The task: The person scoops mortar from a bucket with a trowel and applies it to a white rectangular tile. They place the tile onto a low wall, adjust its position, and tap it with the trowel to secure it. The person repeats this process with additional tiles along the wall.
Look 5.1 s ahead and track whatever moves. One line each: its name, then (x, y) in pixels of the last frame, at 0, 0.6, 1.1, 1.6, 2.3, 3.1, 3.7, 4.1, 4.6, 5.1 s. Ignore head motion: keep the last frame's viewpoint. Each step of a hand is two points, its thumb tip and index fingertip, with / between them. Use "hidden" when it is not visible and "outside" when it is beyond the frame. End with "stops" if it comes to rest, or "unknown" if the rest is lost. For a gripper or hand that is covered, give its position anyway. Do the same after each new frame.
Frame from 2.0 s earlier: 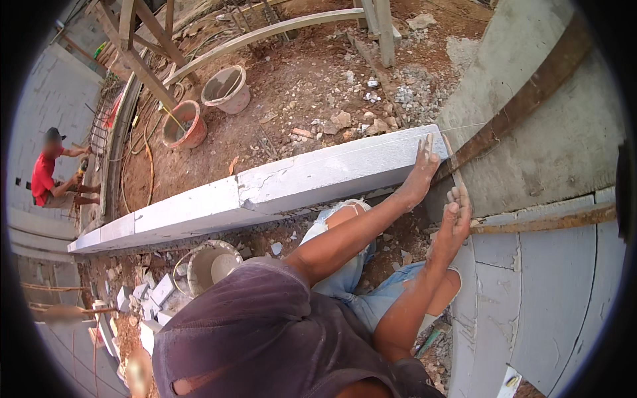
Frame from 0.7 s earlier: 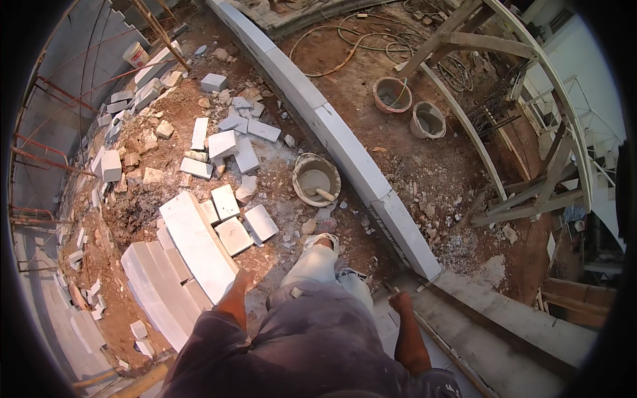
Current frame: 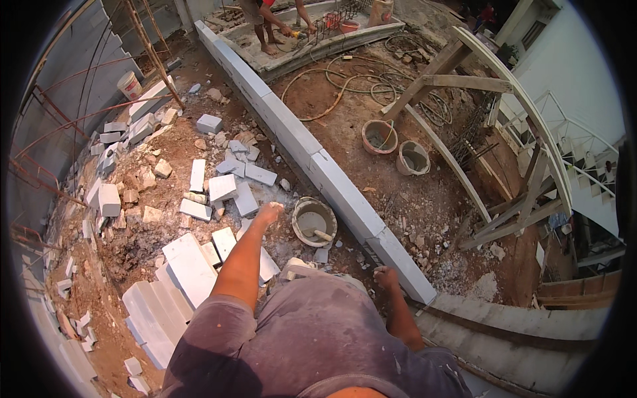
mortar bucket with trowel: (314, 223) (314, 223) (314, 223) (314, 223) (314, 223) (314, 223) (314, 223) (314, 222) (315, 223) (333, 199)
left hand: (279, 205)/(278, 207) (455, 75)/(439, 63) (446, 106)/(440, 92) (247, 292)/(241, 294) (267, 231)/(265, 227) (263, 254)/(262, 254) (246, 314)/(249, 314) (303, 388)/(302, 385) (293, 349)/(296, 350) (281, 310)/(285, 312)
right hand: (374, 271)/(374, 270) (384, 291)/(385, 291) (380, 292)/(380, 292) (380, 303)/(382, 302) (367, 237)/(368, 239) (374, 276)/(375, 279) (337, 238)/(340, 240) (299, 205)/(304, 209) (325, 211)/(320, 216) (347, 167)/(344, 176)

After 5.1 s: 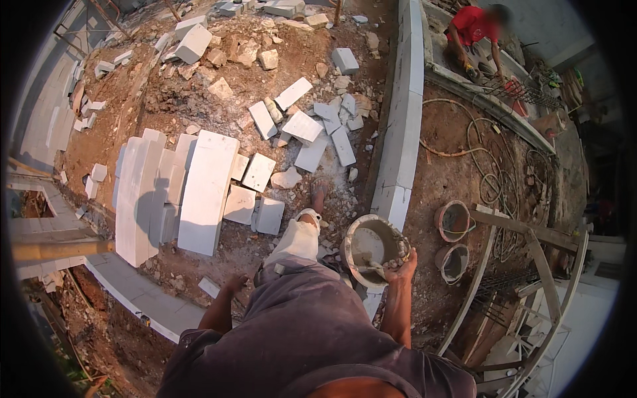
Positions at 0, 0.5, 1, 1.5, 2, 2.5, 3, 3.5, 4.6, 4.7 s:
mortar bucket with trowel: (375, 252) (414, 212) (410, 157) (416, 97) (413, 67) (418, 38) (421, 19) outside outside outside
left hand: (246, 275)/(247, 277) (241, 112)/(241, 115) (259, 44)/(253, 46) (293, 91)/(294, 96) (284, 10)/(279, 16) outside outside outside outside outside
right hand: (414, 248)/(404, 252) (447, 225)/(436, 220) (441, 167)/(425, 163) (448, 97)/(436, 102) (424, 63)/(417, 73) (408, 48)/(401, 57) (437, 17)/(431, 19) outside outside outside

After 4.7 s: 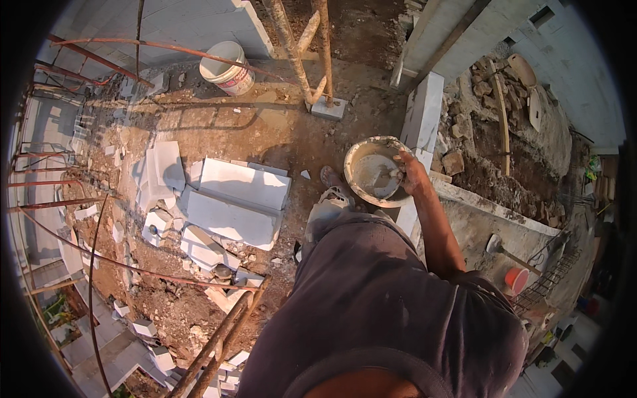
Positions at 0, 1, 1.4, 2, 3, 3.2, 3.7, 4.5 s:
mortar bucket with trowel: (379, 172) (342, 140) stops
left hand: (301, 284)/(295, 278) (312, 219)/(307, 219) (399, 101)/(393, 105) (415, 72)/(415, 73) (423, 85)/(421, 88) (420, 82)/(419, 85) (421, 80)/(421, 84) (419, 72)/(417, 75)
right hand: (402, 150)/(396, 159) (367, 127)/(372, 128) (435, 84)/(438, 81) (437, 80)/(438, 82) (426, 83)/(425, 87) (431, 80)/(433, 81) (437, 72)/(436, 73) (430, 91)/(433, 93)

